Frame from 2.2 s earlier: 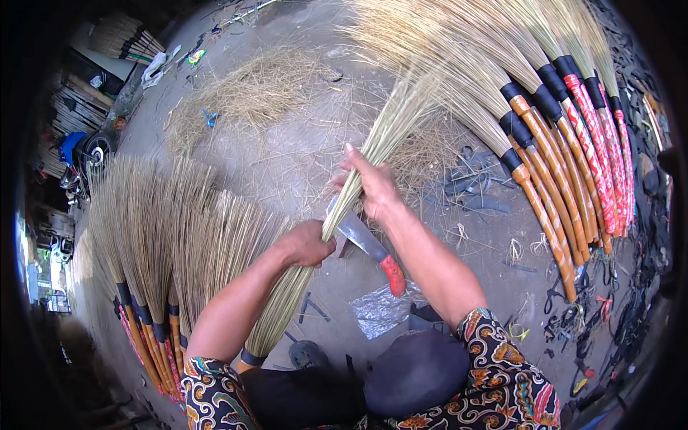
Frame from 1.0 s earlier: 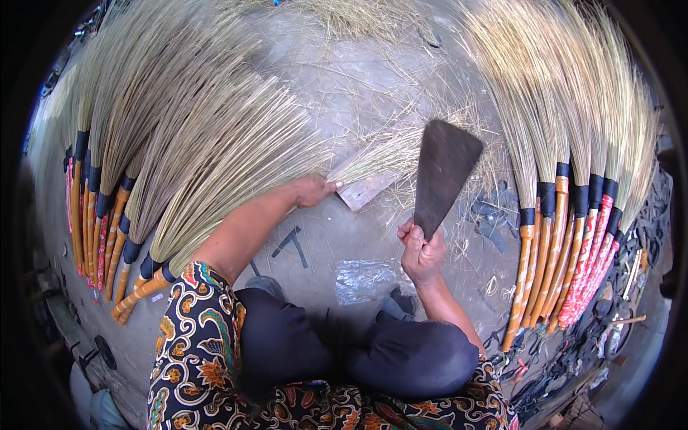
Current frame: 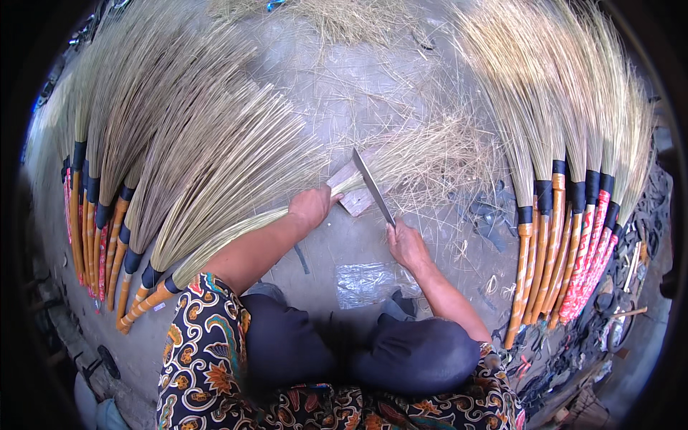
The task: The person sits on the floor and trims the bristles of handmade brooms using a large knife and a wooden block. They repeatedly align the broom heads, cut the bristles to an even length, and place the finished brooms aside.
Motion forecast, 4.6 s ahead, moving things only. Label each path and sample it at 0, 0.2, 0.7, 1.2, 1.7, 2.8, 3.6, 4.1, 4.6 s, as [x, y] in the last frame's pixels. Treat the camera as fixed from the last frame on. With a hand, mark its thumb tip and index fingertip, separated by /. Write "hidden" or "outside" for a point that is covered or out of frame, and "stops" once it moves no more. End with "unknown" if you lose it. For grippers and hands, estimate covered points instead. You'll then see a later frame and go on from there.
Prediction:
large knife with red handle: [376, 197] [387, 178] [408, 198] [380, 200] [396, 211] stops
greenish straw broom with orange striped handle: [231, 235] [232, 236] [232, 235] [232, 233] [236, 266] [156, 183] [144, 140] stops
straw broom with orange striped handle and orange collar: [552, 118] [552, 118] [552, 118] [552, 118] [552, 118] [552, 118] [552, 118] [544, 119] outside
left hand: [341, 193]/[322, 195] [341, 194]/[323, 196] [341, 195]/[324, 198] [342, 197]/[323, 198] [250, 237]/[217, 139] [142, 232]/[120, 229] [161, 210]/[146, 193] [316, 142]/[313, 124] outside
right hand: [389, 220]/[394, 222] [396, 218]/[400, 217] [394, 226]/[396, 230] [386, 233]/[393, 235] [343, 201]/[338, 188] [465, 162]/[476, 153] [541, 257]/[556, 261] [524, 264]/[528, 261] [372, 275]/[395, 227]

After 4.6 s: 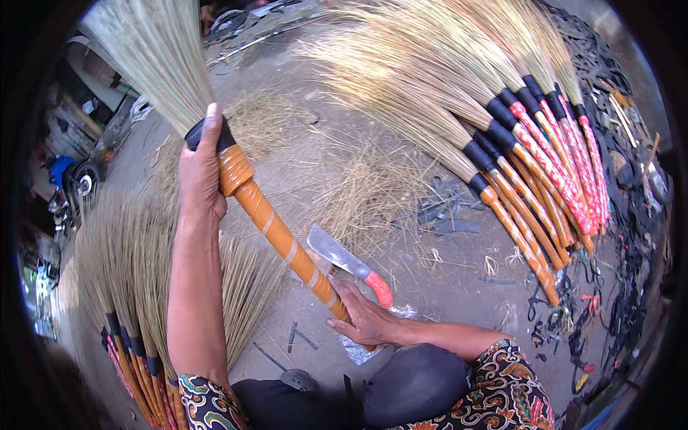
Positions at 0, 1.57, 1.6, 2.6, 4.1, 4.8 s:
large knife with red handle: [350, 264] [347, 262] [350, 261] [340, 263] [357, 238] [339, 242]
straw broom with orange striped handle and orange collar: [188, 97] [255, 342] [253, 341] stops
left hand: [215, 109]/[219, 123] [312, 290]/[302, 293] [310, 287]/[299, 291] [309, 276]/[304, 289] [308, 280]/[297, 285] [308, 281]/[298, 287]
right hand: [327, 323]/[329, 280] [340, 280]/[349, 263] [351, 279]/[365, 257] [358, 282]/[364, 279] [353, 271]/[359, 274] [351, 274]/[357, 273]

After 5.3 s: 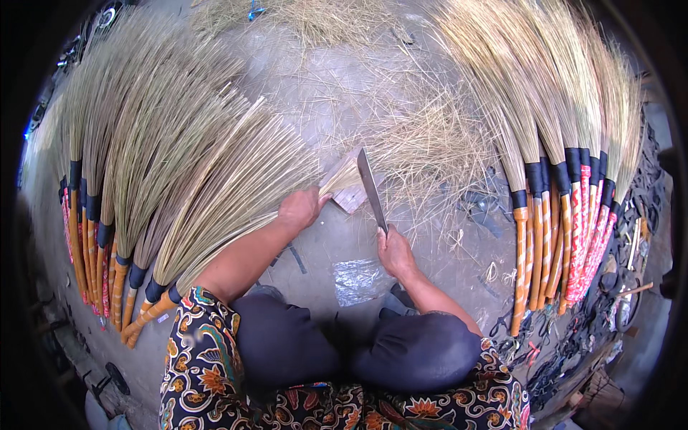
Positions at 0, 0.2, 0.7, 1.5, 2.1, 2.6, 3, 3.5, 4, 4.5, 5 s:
large knife with red handle: [374, 199] [382, 199] [389, 211] stops
straw broom with orange striped handle and orange collar: [226, 239] [214, 247] [185, 262] [109, 202] [118, 192] stops
straw broom with orange handle and wide black binding: [526, 133] [526, 133] [526, 133] [526, 133] [526, 133] [526, 133] [526, 133] [453, 61] [373, 61] [365, 156] [290, 230]
left hand: [329, 197]/[313, 194] [334, 215]/[320, 202] [180, 307]/[137, 250] [114, 235]/[94, 228] [119, 248]/[105, 240] [139, 248]/[122, 239] [164, 176]/[158, 159] [450, 113]/[418, 96] [418, 102]/[402, 98] [468, 153]/[451, 110] [370, 237]/[352, 232]
right hand: [380, 231]/[385, 233] [382, 214]/[397, 198] [345, 154]/[336, 147] [384, 116]/[391, 121] [457, 168]/[466, 163] [530, 239]/[547, 240] [524, 246]/[537, 240] [445, 256]/[455, 244] [485, 151]/[453, 113] [355, 184]/[367, 159] [461, 136]/[441, 128]

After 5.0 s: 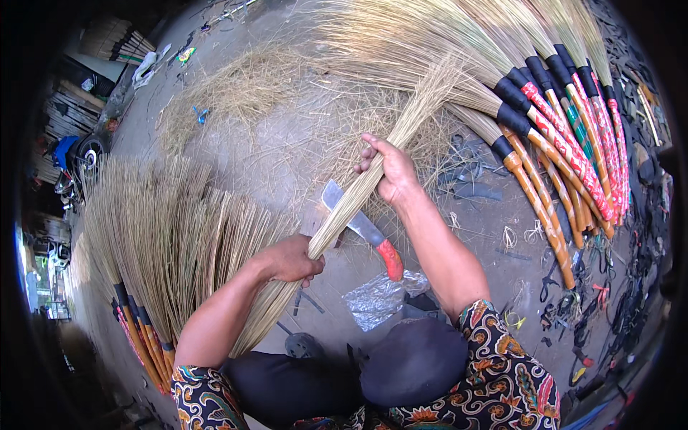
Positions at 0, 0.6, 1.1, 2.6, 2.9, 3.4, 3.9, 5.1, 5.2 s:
large knife with red handle: [365, 229] [379, 241] [387, 184] [351, 219] [353, 209] [355, 223] [357, 224] [367, 230] [367, 230]
straw broom with orange handle and wide black binding: [288, 282] [249, 305] [250, 312] [258, 307] [259, 308] [257, 306] [242, 320] [107, 304] [114, 295]
left hand: [331, 265]/[320, 265] [315, 232]/[306, 243] [318, 233]/[311, 249] [321, 239]/[309, 239] [320, 237]/[309, 243] [319, 237]/[308, 242] [320, 254]/[315, 253] [128, 336]/[110, 333] [137, 328]/[115, 324]
right hand: [375, 133]/[363, 136] [383, 259]/[386, 258] [379, 237]/[378, 231] [368, 239]/[377, 239] [365, 239]/[374, 238] [369, 250]/[378, 251] [359, 240]/[364, 217] [291, 139]/[311, 136] [305, 154]/[322, 145]

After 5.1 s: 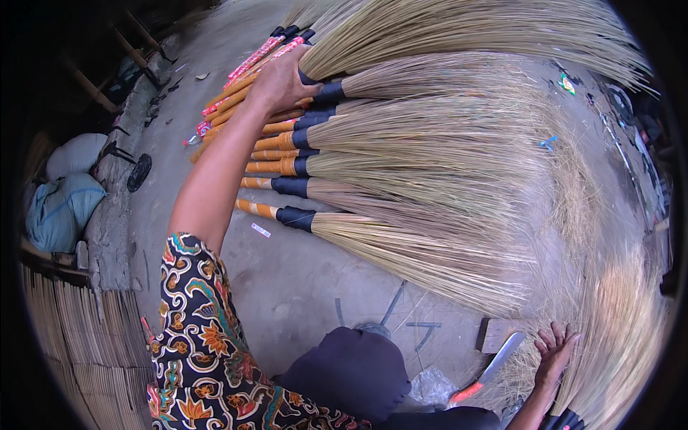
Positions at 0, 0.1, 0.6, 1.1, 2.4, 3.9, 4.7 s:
large knife with red handle: [491, 368] [491, 368] [491, 368] [491, 368] [491, 368] [480, 365] [491, 348]
straw broom with orange handle and wide black binding: [360, 45] [367, 54] [382, 104] stops
straw broom with red and cream patterned handle: [585, 387] [585, 387] [585, 387] [585, 387] [594, 246] [375, 254] [358, 248]
left hand: [319, 86]/[313, 49] [326, 96]/[319, 53] [345, 122]/[332, 108] [330, 184]/[311, 172] [605, 331]/[597, 309] [483, 332]/[472, 316] [486, 327]/[461, 317]
right hand: [579, 335]/[568, 324] [565, 338]/[558, 329] [523, 405]/[532, 405] outside [557, 387]/[557, 358] [473, 373]/[485, 375] [478, 375]/[479, 376]

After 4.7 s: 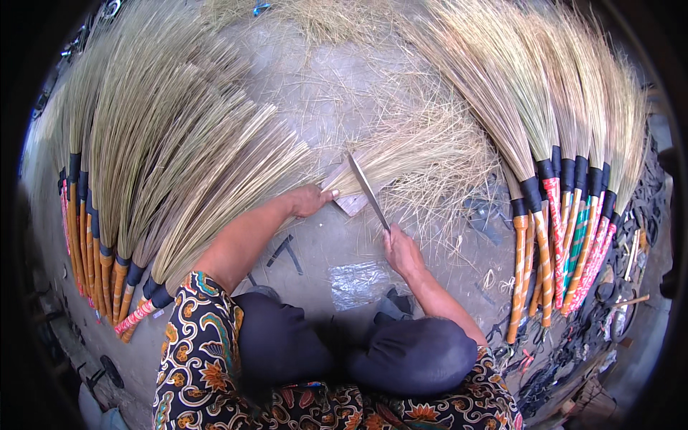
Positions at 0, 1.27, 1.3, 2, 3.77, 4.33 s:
large knife with red handle: [372, 199] [374, 199] [373, 199] [380, 199] [390, 219] [390, 219]
straw broom with red and cream patterned handle: [215, 245] [224, 240] [223, 240] [224, 239] [47, 200] [77, 164]
left hand: [339, 190]/[316, 205] [337, 203]/[320, 200] [337, 203]/[320, 201] [335, 195]/[318, 195] [56, 236]/[35, 225] [103, 188]/[91, 188]
right hand: [386, 233]/[392, 231] [390, 223]/[392, 225] [386, 226]/[389, 228] [381, 232]/[384, 237] [428, 101]/[429, 107] [461, 223]/[477, 207]

